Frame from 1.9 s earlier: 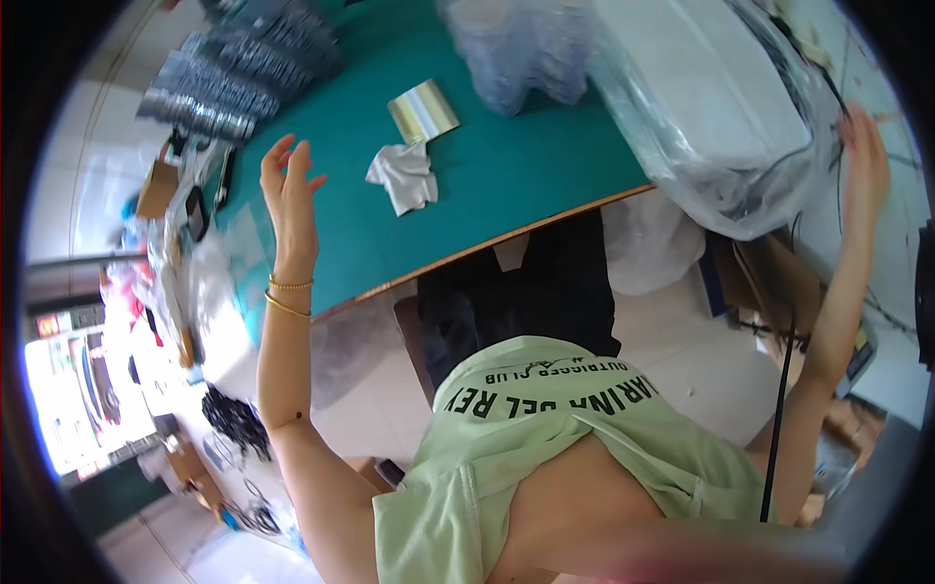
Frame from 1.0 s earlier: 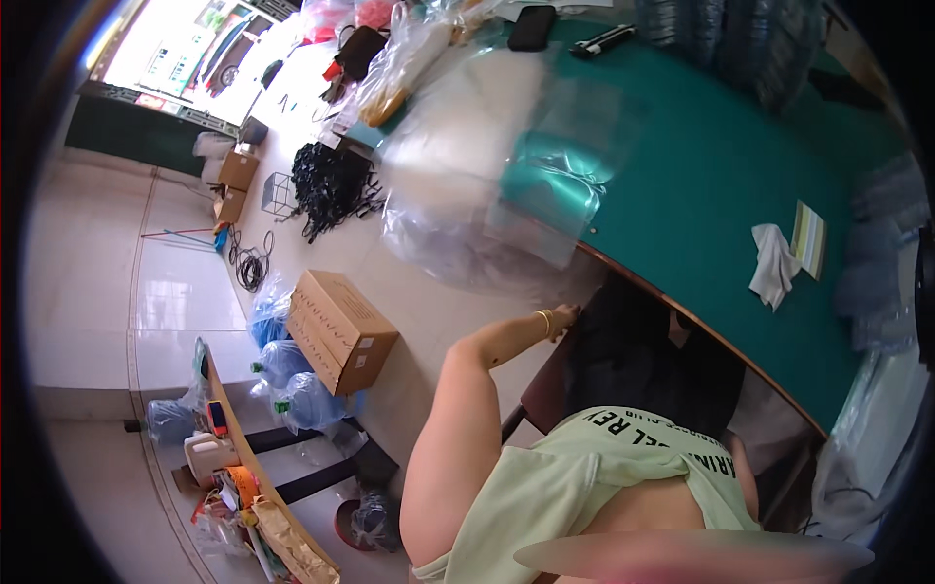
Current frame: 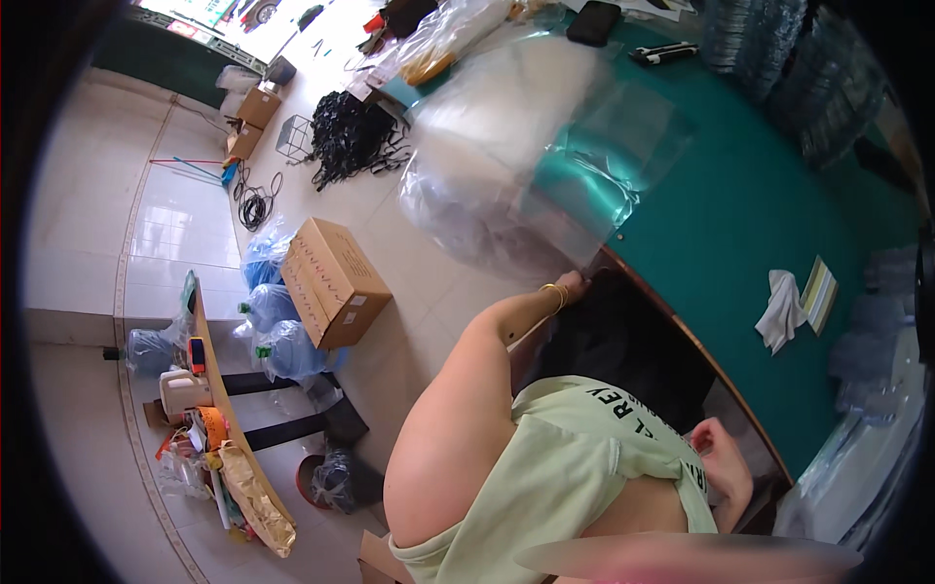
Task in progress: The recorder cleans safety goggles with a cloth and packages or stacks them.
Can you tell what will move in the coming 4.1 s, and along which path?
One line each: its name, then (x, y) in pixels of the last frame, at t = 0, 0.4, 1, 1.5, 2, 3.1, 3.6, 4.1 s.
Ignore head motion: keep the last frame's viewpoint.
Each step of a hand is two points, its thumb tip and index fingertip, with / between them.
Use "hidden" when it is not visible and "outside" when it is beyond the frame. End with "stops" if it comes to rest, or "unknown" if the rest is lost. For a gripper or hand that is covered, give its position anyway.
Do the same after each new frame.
white cleaning cloth: (780, 311) (780, 311) (780, 311) (780, 311) (780, 311) (777, 313) (768, 329) (717, 503)
clear goggle lens: hidden hidden hidden (891, 331) (868, 342) (732, 277) stops
brown chair: (573, 310) (593, 274) (700, 428) (690, 432) stops
left hand: (592, 283)/(581, 285) (582, 274)/(586, 270) (603, 296)/(616, 292) (631, 292)/(648, 287) (613, 335)/(624, 323) (774, 285)/(773, 294) (767, 305)/(778, 315) (738, 372)/(745, 378)
right hand: (689, 463)/(695, 445) outside (905, 387)/(918, 366) (889, 383)/(897, 363) (867, 366)/(883, 347) (788, 322)/(783, 327) (786, 351)/(771, 321) (704, 497)/(705, 498)

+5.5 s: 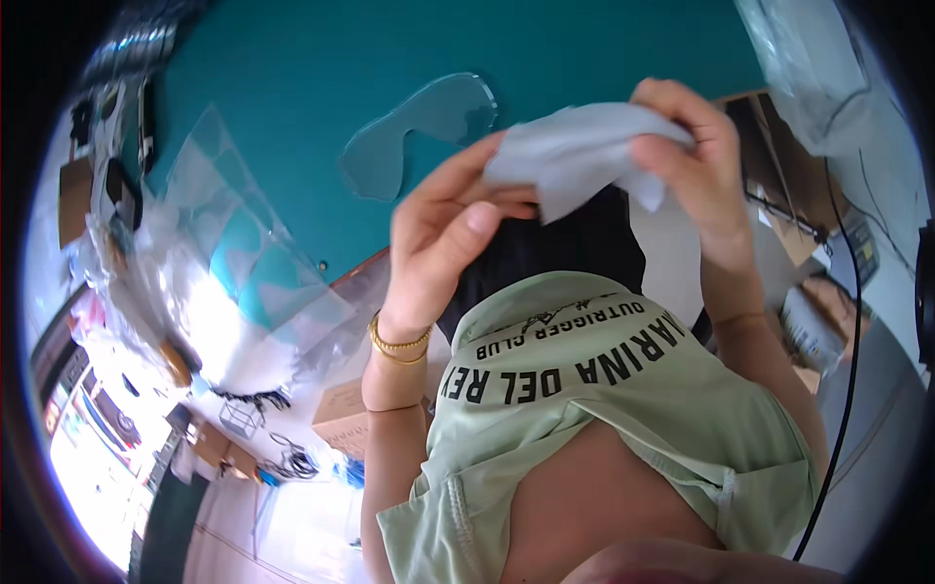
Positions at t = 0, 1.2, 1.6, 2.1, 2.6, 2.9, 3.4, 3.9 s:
white cleaning cloth: (584, 153) (398, 107) (451, 78) (501, 58) (590, 54) (620, 56) stops
clear goggle lens: (415, 120) (414, 153) (427, 123) (452, 104) (439, 112) stops
clear film backing sheet: (241, 234) (241, 234) (241, 234) (241, 234) (241, 234) (241, 234) (262, 266) (257, 226)
left hand: (482, 204)/(493, 131) (427, 189)/(374, 145) (427, 193)/(371, 147) (427, 185)/(372, 140) (407, 242)/(385, 230) (319, 332)/(293, 333) (266, 332)/(265, 322) (261, 311)/(261, 308)
right hand: (641, 153)/(633, 140) (415, 124)/(416, 112) (456, 103)/(462, 92) (502, 81)/(515, 72) (465, 59)/(473, 56) (317, 282)/(277, 258) (296, 295)/(260, 275) (217, 157)/(230, 147)

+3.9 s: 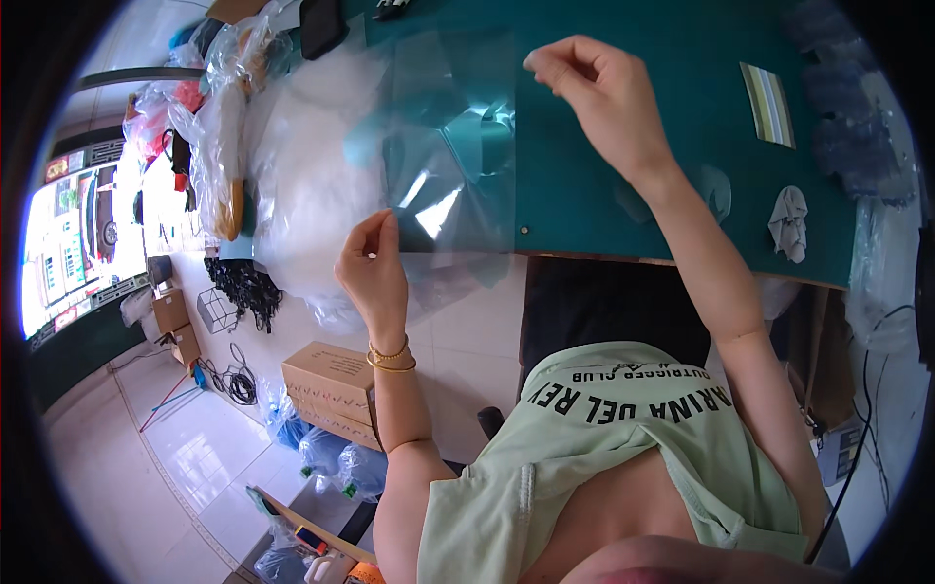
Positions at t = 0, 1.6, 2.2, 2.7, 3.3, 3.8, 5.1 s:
shiny striped scraper card: (767, 104) hidden hidden hidden hidden (725, 169) (750, 172)
clear film backing sheet: (446, 146) (517, 123) stops
goggle-shaped protective film: (489, 80) (666, 180) (665, 180) (664, 179) (663, 177) (644, 175) (652, 178)
left hand: (394, 217)/(391, 215) (615, 182)/(592, 158) (617, 183)/(589, 154) (614, 181)/(587, 153) (614, 182)/(590, 151) (614, 178)/(592, 148) (597, 186)/(567, 149)
right hand: (534, 66)/(535, 69) (724, 198)/(721, 212) (721, 199)/(720, 214) (719, 199)/(719, 214) (765, 106)/(792, 105) (709, 186)/(736, 179) (742, 169)/(760, 175)

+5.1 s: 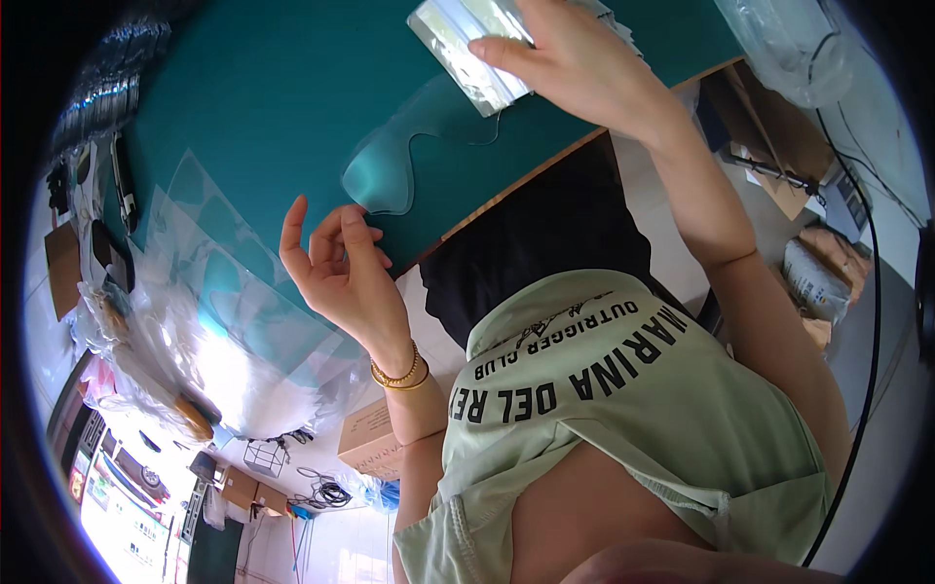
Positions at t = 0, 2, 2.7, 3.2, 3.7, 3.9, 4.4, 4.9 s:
white cleaning cloth: (614, 26) (614, 26) (614, 26) (614, 26) (614, 26) (614, 26) (577, 38) (360, 195)
shiny striped scraper card: (475, 47) (353, 131) (354, 155) outside stops
clear goggle lens: (412, 128) (412, 128) (412, 128) (432, 126) (263, 39) (219, 116) stops
goggle-shaped protective film: (405, 139) (383, 188) hidden hidden hidden hidden hidden hidden
left hand: (354, 209)/(306, 201) (364, 202)/(319, 186) (309, 238)/(294, 219) (406, 153)/(383, 126) (261, 70)/(239, 61) (250, 80)/(225, 68) (373, 199)/(308, 159) (405, 218)/(338, 178)
right hand: (483, 41)/(521, 22) (381, 143)/(401, 106) (373, 164)/(390, 124) outside unknown

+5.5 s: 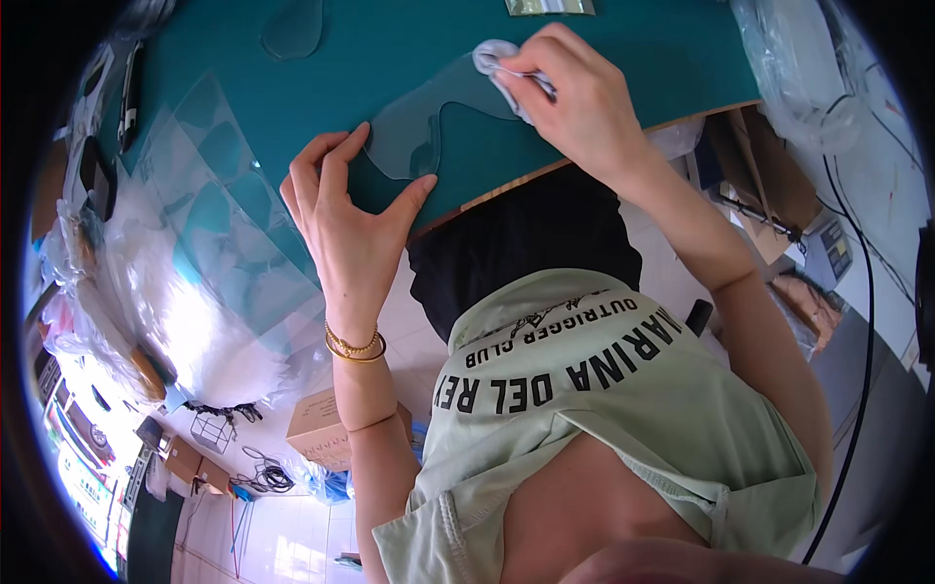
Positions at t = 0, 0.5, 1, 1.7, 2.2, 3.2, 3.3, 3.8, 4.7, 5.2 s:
white cleaning cloth: (500, 67) (634, 62) (662, 59) stops
clear film backing sheet: (226, 204) (226, 204) (249, 242) (276, 276) (192, 333) hidden hidden hidden hidden hidden
goggle-shaped protective film: hidden hidden hidden (198, 288) (251, 247) (451, 147) (453, 147) (478, 183) (447, 107) (444, 110)
left hand: (422, 186)/(364, 134) (209, 237)/(166, 238) (226, 285)/(183, 294) (191, 308)/(166, 298) (174, 353)/(145, 375) (397, 209)/(387, 199) (395, 210)/(386, 200) (408, 245)/(392, 231) (384, 161)/(353, 154) (384, 163)/(346, 151)
right hand: (502, 80)/(514, 69) (639, 22)/(636, 3) (273, 245)/(254, 242) (175, 258)/(183, 240) (120, 148)/(138, 116) (570, 80)/(558, 73) (564, 79)/(549, 68) (520, 135)/(528, 130) (534, 79)/(543, 89) (531, 82)/(541, 92)

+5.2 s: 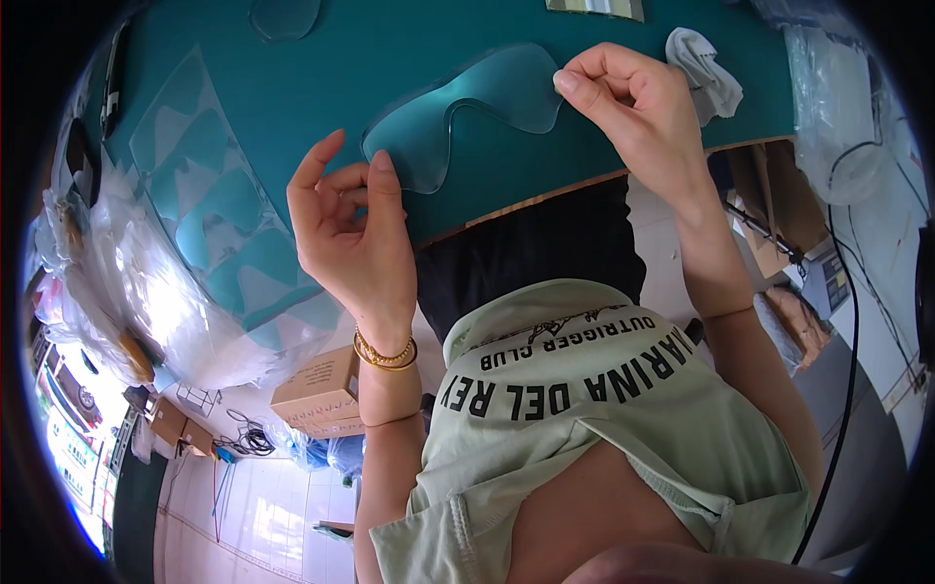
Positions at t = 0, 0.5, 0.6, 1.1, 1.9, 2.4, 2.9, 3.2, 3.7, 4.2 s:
shiny striped scraper card: (595, 6) (595, 6) (595, 6) outside (572, 55) (516, 44) (532, 35) (405, 82) (394, 98) (372, 127)
goggle-shaped protective film: (457, 99) (457, 100) (456, 100) (455, 100) (455, 95) (461, 111) (445, 102) (404, 150) (401, 158) hidden
left hand: (385, 156)/(342, 140) (382, 157)/(338, 141) (382, 158)/(339, 140) (386, 155)/(344, 135) (384, 155)/(343, 128) (410, 149)/(289, 131) (376, 175)/(313, 152) (379, 175)/(321, 151) (382, 172)/(326, 145) (367, 187)/(316, 156)
right hand: (561, 80)/(569, 91) (556, 80)/(567, 93) (556, 81)/(568, 93) outside (599, 62)/(636, 17) (532, 61)/(571, 33) (557, 19)/(598, 3) (436, 92)/(455, 36) (419, 121)/(437, 69) (408, 154)/(418, 100)

